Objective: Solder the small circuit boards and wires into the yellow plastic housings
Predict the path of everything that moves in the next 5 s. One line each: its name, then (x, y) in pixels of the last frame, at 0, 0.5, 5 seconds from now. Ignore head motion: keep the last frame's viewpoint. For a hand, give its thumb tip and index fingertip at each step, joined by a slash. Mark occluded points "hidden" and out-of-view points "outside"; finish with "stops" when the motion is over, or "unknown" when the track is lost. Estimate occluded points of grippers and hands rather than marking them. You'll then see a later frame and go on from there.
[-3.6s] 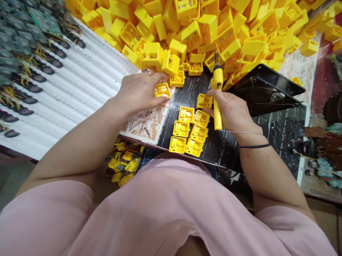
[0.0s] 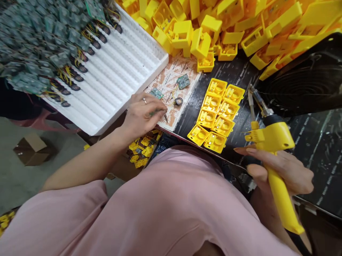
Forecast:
yellow soldering gun: (273, 141) (313, 175) hidden
small wired circuit board: (156, 94) (156, 94) (179, 133)
left hand: (165, 107)/(166, 112) (189, 128)/(187, 132) (166, 104)/(168, 109)
right hand: (240, 152)/(240, 148) outside/(334, 164) unknown

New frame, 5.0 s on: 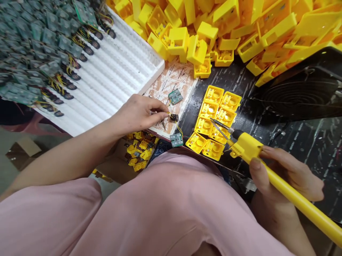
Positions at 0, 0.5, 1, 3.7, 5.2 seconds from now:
yellow soldering gun: hidden (256, 152) (255, 151) (246, 152) (232, 149)
left hand: (163, 112)/(164, 116) (180, 112)/(181, 110) (180, 115)/(178, 117) (196, 122)/(189, 126) (193, 116)/(190, 121)

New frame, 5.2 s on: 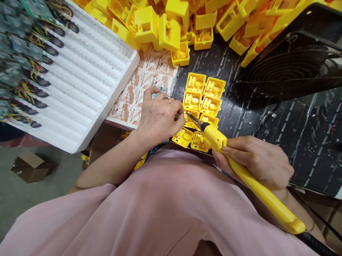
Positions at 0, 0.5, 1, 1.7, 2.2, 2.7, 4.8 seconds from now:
yellow soldering gun: (216, 140) (226, 139) (229, 138) hidden hidden (237, 123) (233, 113)
left hand: (178, 109)/(177, 115) (178, 111)/(178, 116) (178, 110)/(178, 116) (155, 82)/(160, 86) (169, 102)/(169, 102) (178, 100)/(176, 103) (184, 92)/(182, 99)
right hand: (214, 147)/(224, 158) (223, 147)/(230, 157) (227, 147)/(235, 158) unknown

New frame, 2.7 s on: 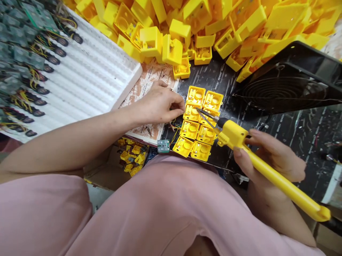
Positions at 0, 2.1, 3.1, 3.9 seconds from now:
yellow soldering gun: (235, 136) (231, 126) (225, 137) (220, 135)
left hand: (178, 110)/(177, 113) (185, 103)/(182, 109) (184, 111)/(182, 115) (186, 111)/(181, 116)
right hand: (230, 147)/(250, 132) (226, 134)/(234, 143) (223, 145)/(229, 146) (217, 144)/(227, 151)

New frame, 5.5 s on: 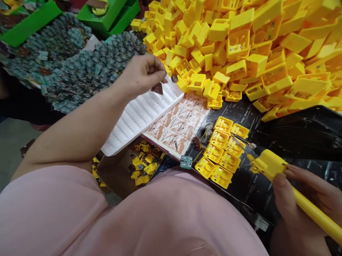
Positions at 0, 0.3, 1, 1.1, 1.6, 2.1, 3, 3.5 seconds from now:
yellow soldering gun: hidden (281, 170) (277, 170) (279, 170) (277, 167) (269, 156) (257, 139) (258, 140)
small wired circuit board: (157, 88) (205, 130) (204, 127) (204, 128) (204, 128) (204, 131) (201, 130) (202, 130)
left hand: (177, 78)/(163, 75) (205, 132)/(204, 126) (195, 109)/(201, 104) (198, 114)/(203, 108) (202, 118)/(203, 115) (211, 119)/(211, 121) (213, 119)/(213, 118) (213, 117)/(212, 118)

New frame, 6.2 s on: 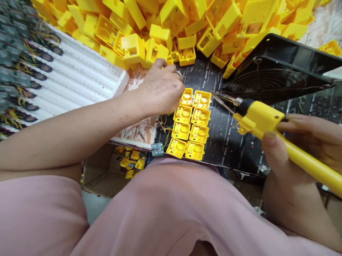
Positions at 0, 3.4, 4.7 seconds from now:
yellow soldering gun: (263, 121) (239, 131) (242, 143)
bunch of wired circuit boards: hidden outside (128, 95)
left hand: (177, 98)/(180, 100) outside (146, 126)/(147, 130)
right hand: (247, 136)/(282, 118) (237, 139)/(250, 132) (232, 153)/(261, 142)

